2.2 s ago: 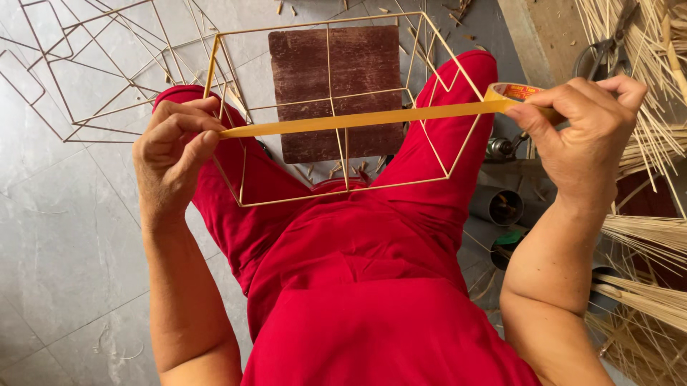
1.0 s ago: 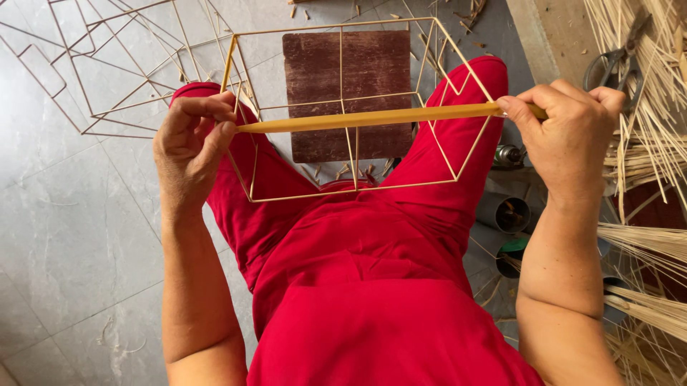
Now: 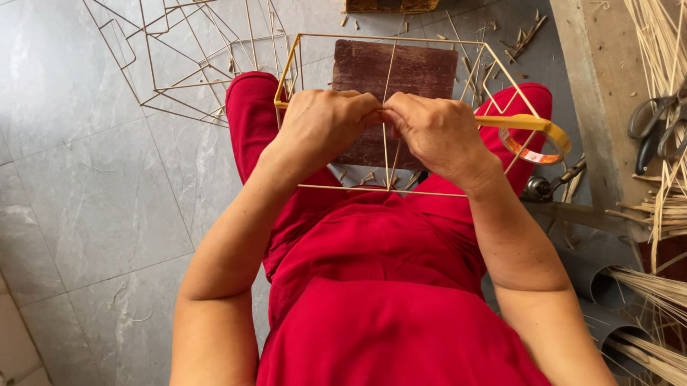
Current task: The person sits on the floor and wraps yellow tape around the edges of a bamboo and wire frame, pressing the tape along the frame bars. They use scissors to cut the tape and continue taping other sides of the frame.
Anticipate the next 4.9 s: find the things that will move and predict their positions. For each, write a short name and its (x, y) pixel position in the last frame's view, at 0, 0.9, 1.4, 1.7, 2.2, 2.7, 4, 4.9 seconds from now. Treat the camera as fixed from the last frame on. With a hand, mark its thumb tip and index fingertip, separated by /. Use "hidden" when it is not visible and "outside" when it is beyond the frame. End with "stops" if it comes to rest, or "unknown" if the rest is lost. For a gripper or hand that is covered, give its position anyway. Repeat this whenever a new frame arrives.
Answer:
box-shaped wire basket frame with yellow taped edges: (395, 114) (397, 116) (394, 116) (397, 116) (400, 114) (390, 114) (456, 77) (407, 105)
roll of yellow tape: (534, 139) (534, 139) (534, 139) (534, 139) (538, 141) (537, 148) (451, 147) (379, 196)
left hand: (383, 116)/(368, 113) (359, 132)/(334, 133) (330, 127)/(319, 123) (341, 129)/(329, 123) (356, 129)/(357, 102) (523, 134)/(521, 118) (416, 144)/(421, 131) (347, 174)/(347, 161)
right hand: (382, 118)/(389, 114) (429, 140)/(433, 126) (474, 131)/(472, 123) (397, 125)/(390, 118) (512, 143)/(529, 105) (531, 149)/(525, 142) (452, 147)/(464, 134) (382, 222)/(397, 198)

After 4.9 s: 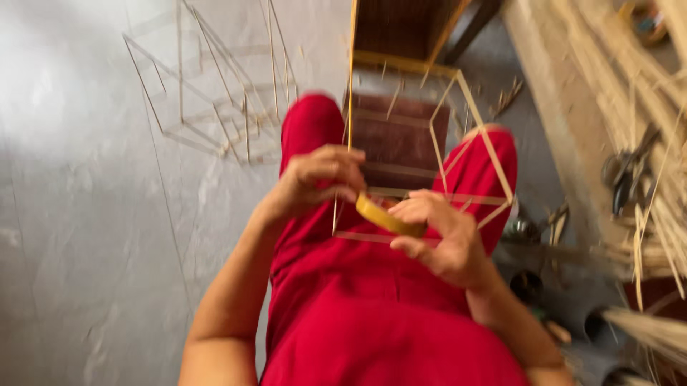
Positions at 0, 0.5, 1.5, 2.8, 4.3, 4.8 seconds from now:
box-shaped wire basket frame with yellow taped edges: (413, 139) (410, 144) (417, 149) (413, 147) (404, 161) (430, 181)
roll of yellow tape: (389, 216) (565, 227) (506, 195) (487, 193) (497, 205) (462, 220)
left hand: (357, 199)/(357, 186) (354, 190)/(347, 183) (344, 185)/(348, 175) (385, 192)/(380, 187) (488, 222)/(469, 216) (432, 233)/(408, 217)
right hand: (391, 241)/(404, 220) (543, 252)/(564, 243) (511, 207)/(526, 201) (419, 184)/(407, 170) (496, 188)/(499, 169) (467, 202)/(486, 195)

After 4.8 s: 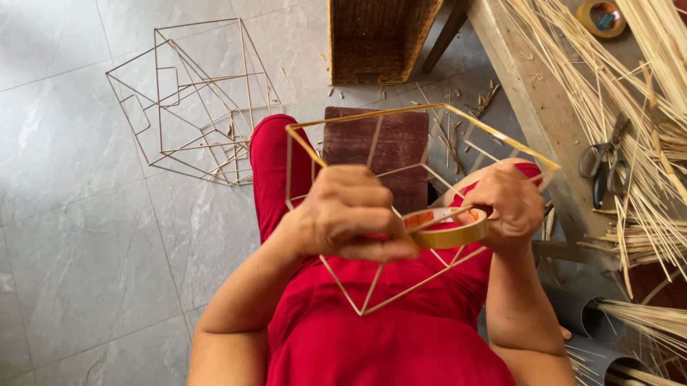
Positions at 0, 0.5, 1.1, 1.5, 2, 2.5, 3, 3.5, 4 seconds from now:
box-shaped wire basket frame with yellow taped edges: (408, 193) (415, 175) (403, 162) (408, 160) (398, 163) (399, 166) (405, 163) stops
roll of yellow tape: (444, 227) (353, 193) (351, 209) (502, 239) (571, 237) (547, 217) (485, 202) (538, 216) (538, 216)
left hand: (413, 244)/(388, 231) (314, 182)/(317, 175) (314, 189)/(319, 176) (315, 191)/(317, 181) (292, 191)/(294, 185) (300, 191)/(294, 184) (323, 192)/(324, 182) (383, 198)/(382, 192) (400, 208)/(383, 206)
right hand: (447, 210)/(465, 202) (364, 196)/(382, 191) (366, 251)/(374, 220) (521, 284)/(529, 260) (547, 252)/(584, 265) (530, 228)/(557, 241) (479, 212)/(479, 200) (405, 203)/(405, 194) (436, 221)/(431, 204)

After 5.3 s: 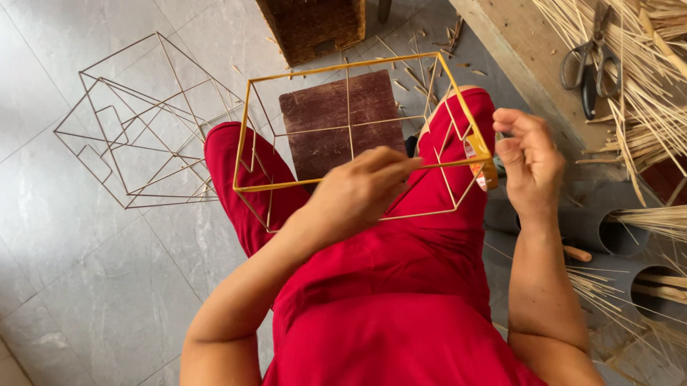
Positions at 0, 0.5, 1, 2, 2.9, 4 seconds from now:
box-shaped wire basket frame with yellow taped edges: (360, 142) (358, 139) (373, 124) (340, 113) (347, 107) (350, 104)
roll of yellow tape: (481, 163) (488, 172) (500, 155) (298, 124) (235, 106) (432, 85)
left hand: (405, 187)/(415, 161) (483, 169)/(476, 160) (481, 120)/(466, 131) (299, 114)/(279, 108) (313, 110)/(305, 105) (310, 133)/(299, 116)
right hand: (501, 138)/(501, 116) (499, 173)/(484, 163) (478, 174)/(501, 168) (362, 112)/(372, 95) (344, 31)/(350, 19) (442, 103)/(447, 79)

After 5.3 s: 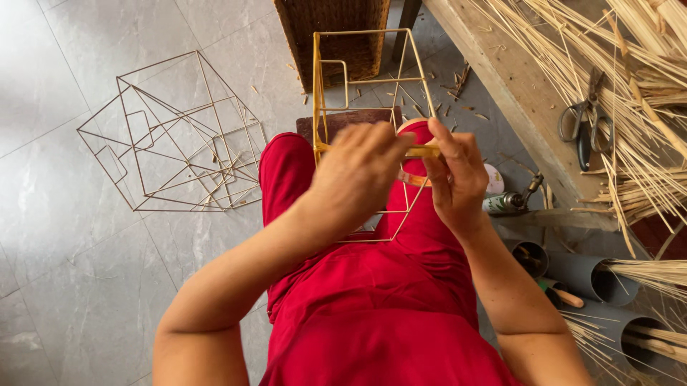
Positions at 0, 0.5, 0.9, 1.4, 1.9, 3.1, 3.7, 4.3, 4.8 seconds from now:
box-shaped wire basket frame with yellow taped edges: (374, 134) (379, 137) (319, 138) (352, 152) (368, 173) (364, 166) (356, 162) (371, 164) (367, 164)
roll of yellow tape: (419, 164) (426, 179) (383, 162) (331, 165) (324, 174) (294, 141) (410, 134) (505, 156) (494, 150)
left hand: (394, 162)/(408, 132) (429, 167)/(429, 156) (360, 145)/(360, 141) (265, 164)/(287, 175) (274, 180)/(291, 187) (289, 163)/(276, 162) (280, 168)/(272, 162) (268, 165)/(263, 167) (271, 167)/(267, 161)
right hand: (424, 154)/(436, 124) (419, 192)/(421, 174) (404, 165)/(401, 163) (346, 180)/(357, 168) (337, 183)/(348, 170) (302, 132)/(302, 128) (406, 136)/(402, 130) (504, 163)/(509, 159) (489, 156)/(492, 151)

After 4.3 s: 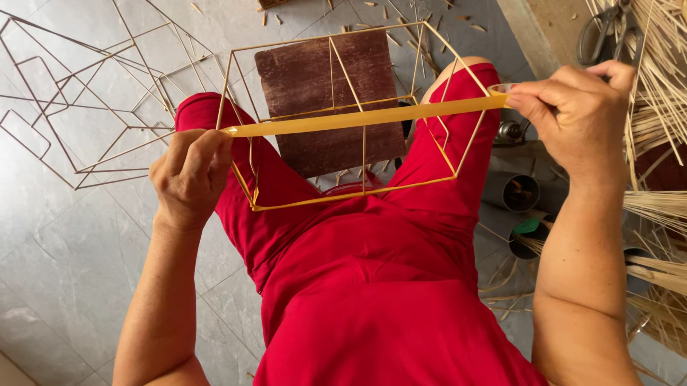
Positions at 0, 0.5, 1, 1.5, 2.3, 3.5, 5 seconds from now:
box-shaped wire basket frame with yellow taped edges: (354, 118) (349, 117) (349, 117) (353, 116) (351, 117) (342, 117) (351, 168)
roll of yellow tape: (517, 96) (504, 88) (485, 98) (485, 98) (485, 98) (479, 100) (313, 212)
left hand: (225, 130)/(218, 135) (230, 133)/(222, 128) (297, 114)/(289, 112) (342, 106)/(323, 108) (336, 109)/(331, 110) (450, 94)/(451, 82) (276, 195)/(277, 188)
right hand: (515, 103)/(519, 97) (497, 94)/(499, 87) (380, 106)/(377, 98) (378, 101)/(378, 96) (373, 104)/(366, 93) (478, 96)/(482, 79) (334, 197)/(333, 174)

